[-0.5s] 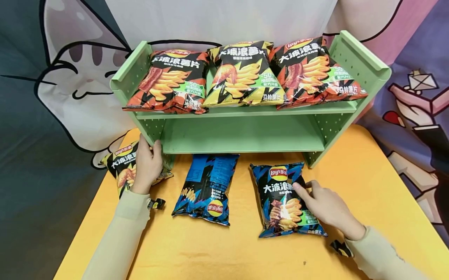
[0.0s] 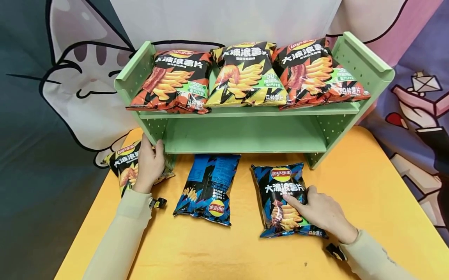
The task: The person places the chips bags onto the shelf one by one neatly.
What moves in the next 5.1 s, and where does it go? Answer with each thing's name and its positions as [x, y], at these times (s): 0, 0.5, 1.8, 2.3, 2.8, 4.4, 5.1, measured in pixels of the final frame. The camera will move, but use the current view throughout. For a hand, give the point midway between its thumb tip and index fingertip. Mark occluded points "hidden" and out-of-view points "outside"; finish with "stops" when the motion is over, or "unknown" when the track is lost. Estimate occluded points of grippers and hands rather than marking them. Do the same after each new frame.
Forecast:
blue chips bag: [284, 200] [286, 200] [288, 190] [288, 154] [284, 135] hidden [295, 130]
right hand: [298, 196] [296, 193] [309, 199] [307, 161] [295, 125] unknown

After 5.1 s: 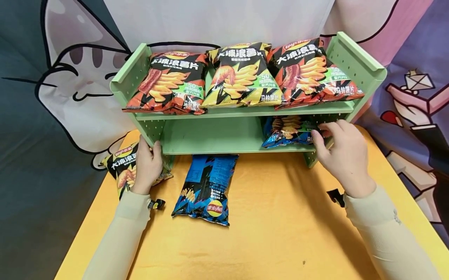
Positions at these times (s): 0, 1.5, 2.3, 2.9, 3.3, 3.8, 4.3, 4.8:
blue chips bag: [206, 189] [206, 189] [212, 189] [217, 198] [218, 194] [235, 203] [232, 200] [232, 200]
left hand: [152, 132] [183, 177] [198, 192] [206, 191] [204, 186] [210, 193] [215, 182] [215, 189]
right hand: [319, 130] [335, 133] stops

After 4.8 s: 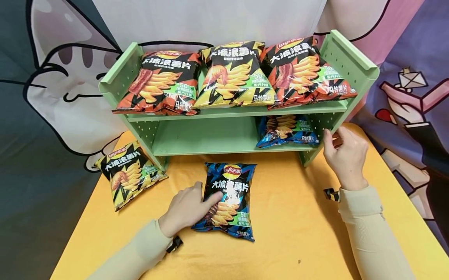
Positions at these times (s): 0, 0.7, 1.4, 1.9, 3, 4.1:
blue chips bag: [227, 200] [235, 201] [237, 204] [220, 181] [232, 130] [238, 129]
left hand: [210, 190] [224, 201] [227, 207] [207, 191] [221, 119] [219, 120]

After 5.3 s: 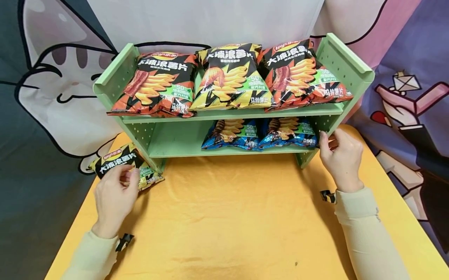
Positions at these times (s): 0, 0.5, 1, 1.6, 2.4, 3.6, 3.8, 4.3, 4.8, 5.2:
yellow and black chips bag: [123, 167] [124, 174] [123, 175] [122, 174] [112, 189] [121, 197] [138, 193] [168, 166] [175, 148] [180, 137]
left hand: [132, 169] [106, 177] [111, 181] [109, 174] [99, 205] [111, 214] [129, 209] [152, 181] [160, 155] [164, 129]

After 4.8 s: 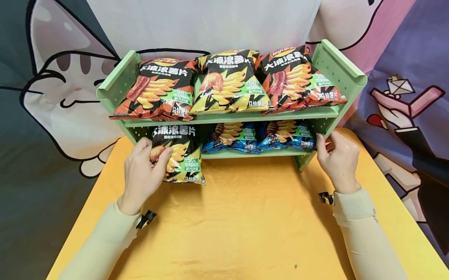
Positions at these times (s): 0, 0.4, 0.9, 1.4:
yellow and black chips bag: [175, 149] [181, 139] [183, 138] [185, 138]
left hand: [161, 158] [164, 132] [169, 134] [169, 129]

